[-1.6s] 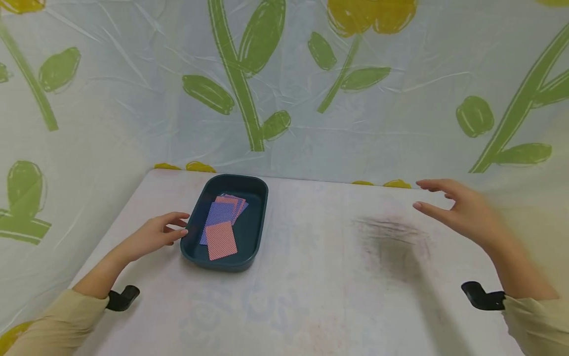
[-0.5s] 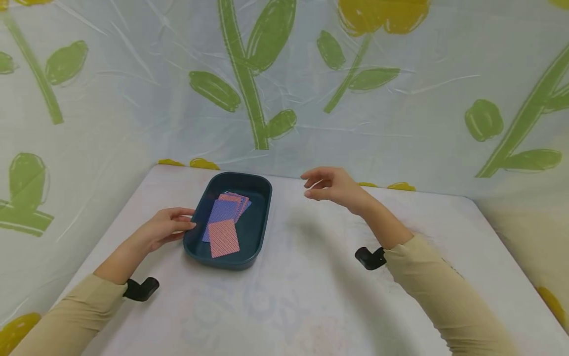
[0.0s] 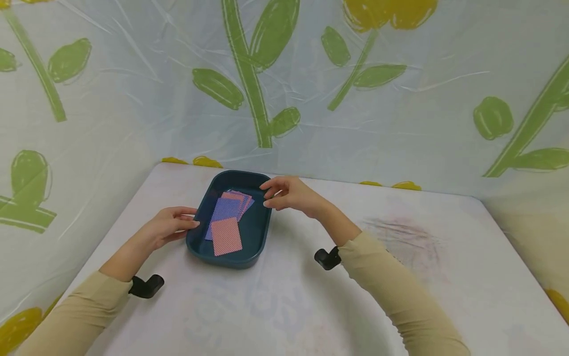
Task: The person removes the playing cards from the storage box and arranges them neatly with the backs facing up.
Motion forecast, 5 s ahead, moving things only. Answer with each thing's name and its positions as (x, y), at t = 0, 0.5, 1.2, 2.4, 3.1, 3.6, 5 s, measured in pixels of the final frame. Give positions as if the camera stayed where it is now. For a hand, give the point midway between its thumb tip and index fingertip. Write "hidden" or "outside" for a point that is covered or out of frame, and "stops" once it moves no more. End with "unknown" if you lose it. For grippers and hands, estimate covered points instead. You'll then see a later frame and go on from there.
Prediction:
red-backed playing card: (226, 236) (226, 236) (225, 236) (219, 239) (221, 237) (221, 232) (278, 191)
right hand: (273, 197) (246, 211) (238, 232) (239, 240) (237, 232) (235, 223) (298, 190)

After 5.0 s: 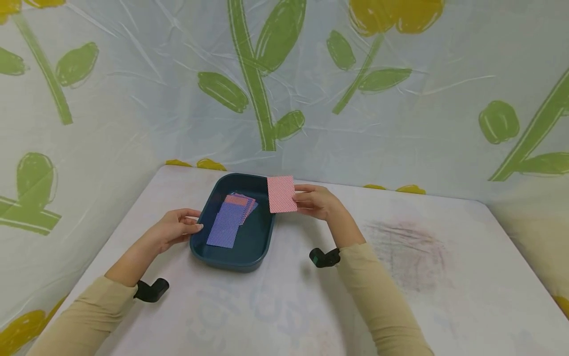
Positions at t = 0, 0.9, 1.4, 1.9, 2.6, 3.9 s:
red-backed playing card: (282, 194) (301, 200) (298, 191) (298, 192) (298, 193) hidden
right hand: (302, 193) (320, 200) (316, 195) (314, 197) (317, 192) (274, 182)

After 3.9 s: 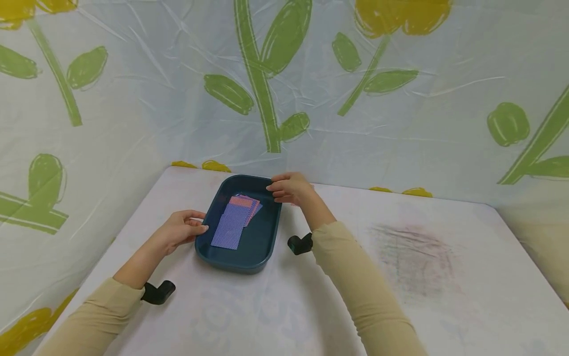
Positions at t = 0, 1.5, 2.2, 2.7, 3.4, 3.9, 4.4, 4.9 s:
blue-backed playing card: (228, 232) (227, 232) (225, 233) (226, 229) (231, 221) (238, 219) (242, 209) (253, 203)
right hand: (278, 184) (247, 220) (249, 222) (246, 218) (249, 208) (255, 205) (260, 197) (272, 190)

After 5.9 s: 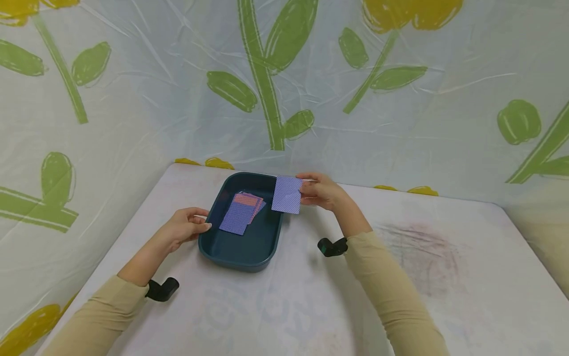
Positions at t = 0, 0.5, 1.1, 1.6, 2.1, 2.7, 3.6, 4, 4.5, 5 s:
blue-backed playing card: (287, 195) (307, 194) (330, 196) stops
right hand: (307, 183) (326, 182) (348, 185) (353, 191) (351, 189) (350, 189) (342, 185) (325, 179) (298, 177) (274, 182)

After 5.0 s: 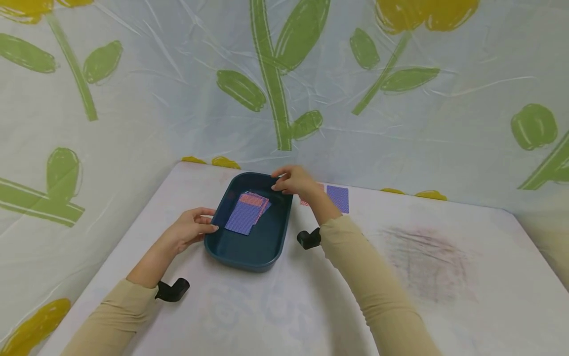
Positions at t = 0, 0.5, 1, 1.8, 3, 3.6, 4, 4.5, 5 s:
blue-backed playing card: (243, 218) (243, 218) (243, 218) (240, 218) (248, 218) (245, 210) (248, 205) (254, 199) (267, 191)
right hand: (281, 182) (264, 187) (259, 197) (255, 212) (259, 205) (260, 199) (263, 194) (272, 187) (286, 181)

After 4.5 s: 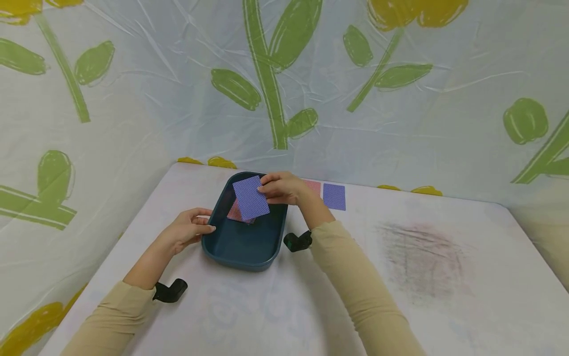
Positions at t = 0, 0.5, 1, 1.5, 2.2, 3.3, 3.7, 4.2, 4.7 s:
blue-backed playing card: (251, 198) (263, 190) (275, 187) (290, 185) (315, 190) (352, 205) (357, 203) stops
right hand: (268, 186) (283, 180) (295, 177) (310, 176) (333, 181) (372, 198) (376, 199) (380, 197) (380, 195)

